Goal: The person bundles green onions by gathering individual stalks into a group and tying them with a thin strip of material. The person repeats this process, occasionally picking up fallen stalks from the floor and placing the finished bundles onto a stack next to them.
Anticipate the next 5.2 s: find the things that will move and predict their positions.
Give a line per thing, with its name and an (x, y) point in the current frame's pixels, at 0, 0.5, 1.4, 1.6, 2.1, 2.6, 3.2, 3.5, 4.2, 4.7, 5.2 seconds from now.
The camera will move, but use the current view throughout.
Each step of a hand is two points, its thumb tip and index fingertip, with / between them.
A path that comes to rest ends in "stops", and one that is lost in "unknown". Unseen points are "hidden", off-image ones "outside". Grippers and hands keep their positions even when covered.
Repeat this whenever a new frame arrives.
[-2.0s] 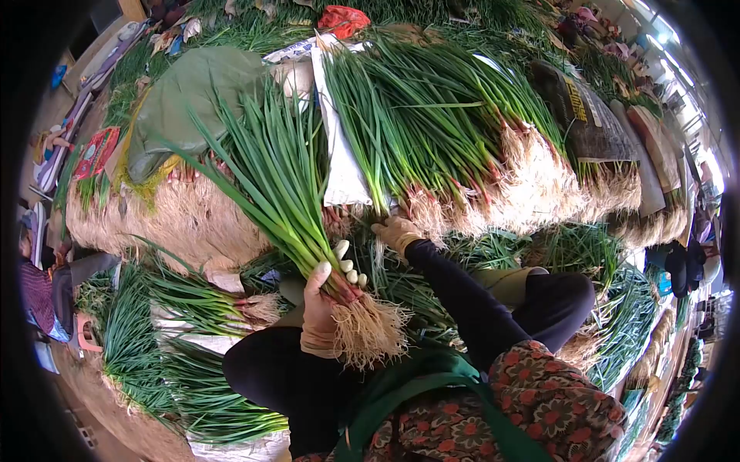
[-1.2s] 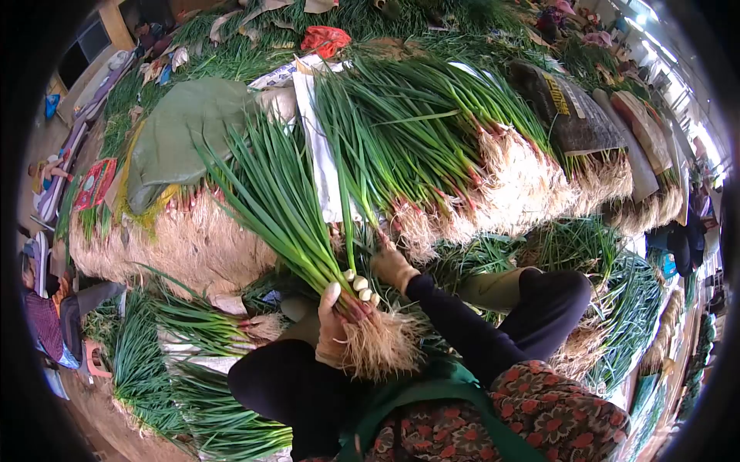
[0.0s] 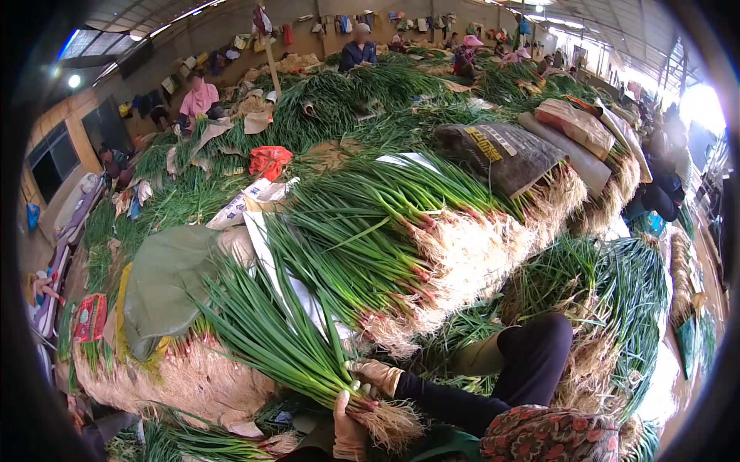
bunch of green onions: (301, 358) (299, 364) (292, 368) (292, 366) (293, 361) (291, 362) (297, 367) (291, 370) (296, 364) stops
left hand: (340, 393)/(360, 388) (327, 397)/(349, 388) (314, 396)/(345, 378) (316, 398)/(339, 384) (327, 392)/(348, 378) (329, 392)/(349, 377) (326, 393)/(346, 382) (311, 400)/(332, 380) (320, 395)/(344, 377) (331, 390)/(355, 378) (334, 391)/(355, 384)
right hand: (347, 364)/(349, 375) (352, 353)/(354, 364) (422, 300)/(417, 288) (370, 314)/(374, 308) (378, 348)/(376, 341) (353, 331)/(365, 324) (347, 364)/(342, 378) (376, 401)/(377, 395) (361, 329)/(369, 321) (383, 387)/(370, 384) (360, 350)/(351, 357)

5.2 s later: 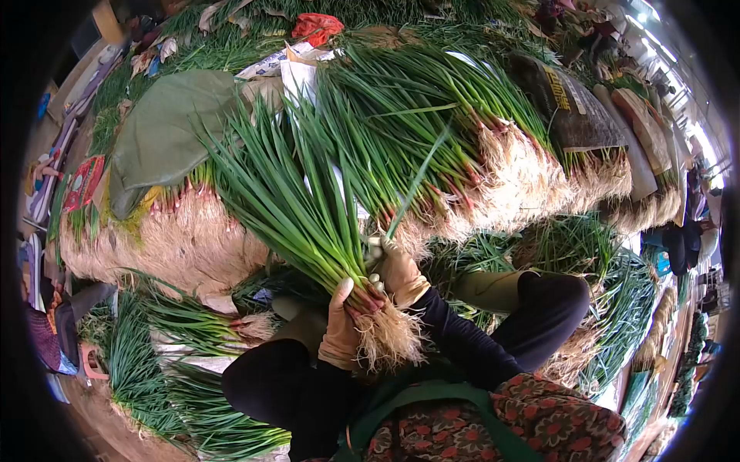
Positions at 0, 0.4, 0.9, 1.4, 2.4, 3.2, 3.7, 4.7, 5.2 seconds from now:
left hand: (345, 280)/(370, 277) (308, 297)/(348, 274) (343, 280)/(369, 274) (321, 282)/(354, 280) (320, 283)/(358, 261) (346, 277)/(368, 267) (349, 281)/(371, 283) (328, 285)/(368, 279) (326, 282)/(358, 272)
right hand: (384, 238)/(372, 243) (392, 253)/(385, 248) (366, 230)/(367, 222) (354, 239)/(350, 250) (388, 210)/(393, 209) (393, 298)/(386, 288) (368, 269)/(360, 264) (426, 310)/(420, 303) (406, 244)/(407, 236)

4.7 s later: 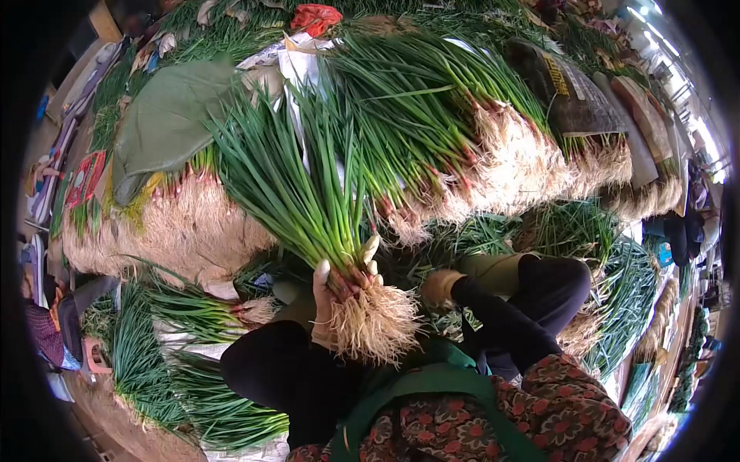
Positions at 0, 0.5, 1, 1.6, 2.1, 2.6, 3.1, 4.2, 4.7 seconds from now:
bunch of green onions: (316, 225) (318, 219) (295, 219) (309, 221) (312, 219) (315, 217) (313, 219) (313, 220) (296, 220)
left hand: (324, 261)/(364, 255) (322, 257)/(354, 248) (313, 258)/(349, 239) (331, 259)/(358, 256) (315, 257)/(361, 245) (335, 253)/(368, 249) (333, 255)/(366, 251) (327, 281)/(351, 248) (307, 269)/(340, 236)
right hand: (425, 291)/(419, 285) (404, 224)/(405, 216) (399, 209)/(406, 199) (356, 229)/(353, 235) (384, 218)/(395, 213) (392, 245)/(385, 243) (381, 221)/(382, 214) (373, 228)/(379, 219) (406, 278)/(405, 275)

